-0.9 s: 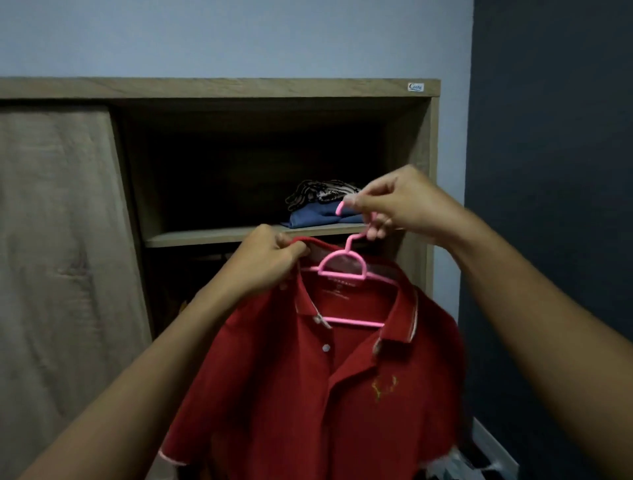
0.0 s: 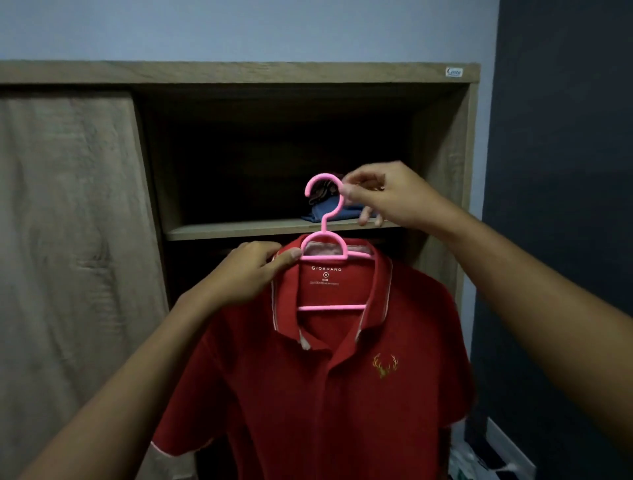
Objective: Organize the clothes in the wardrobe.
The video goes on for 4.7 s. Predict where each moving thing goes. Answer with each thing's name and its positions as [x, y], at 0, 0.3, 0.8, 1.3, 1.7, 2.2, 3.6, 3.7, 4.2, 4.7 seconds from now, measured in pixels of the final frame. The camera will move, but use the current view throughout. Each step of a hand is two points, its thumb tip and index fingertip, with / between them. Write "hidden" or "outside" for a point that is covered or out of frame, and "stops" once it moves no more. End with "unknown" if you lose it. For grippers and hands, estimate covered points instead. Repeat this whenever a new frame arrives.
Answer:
red polo shirt on pink hanger: [324, 371] [323, 384] [432, 420] [439, 377] [387, 346] [381, 337] [292, 315] stops
light pink shirt: hidden hidden [320, 359] [338, 371] [341, 368] [339, 366] [295, 351] stops
wooden sliding wardrobe door: [69, 307] [69, 307] [69, 307] [69, 307] [69, 307] [69, 307] [76, 353] [75, 354] [107, 353] [249, 340]
left hand: [299, 250]/[272, 273] [299, 257]/[279, 289] [307, 282]/[288, 302] [351, 286]/[334, 289] [332, 291]/[317, 290] [331, 293]/[320, 297] [124, 343]/[105, 322] [123, 343]/[104, 322] [159, 340]/[140, 317] [275, 332]/[259, 307]
right hand: [340, 187]/[339, 191] [377, 274]/[382, 283] [411, 300]/[427, 306] [418, 292]/[434, 302] [379, 281]/[387, 291] [368, 277]/[372, 288] [175, 477]/outside outside outside [317, 470]/outside

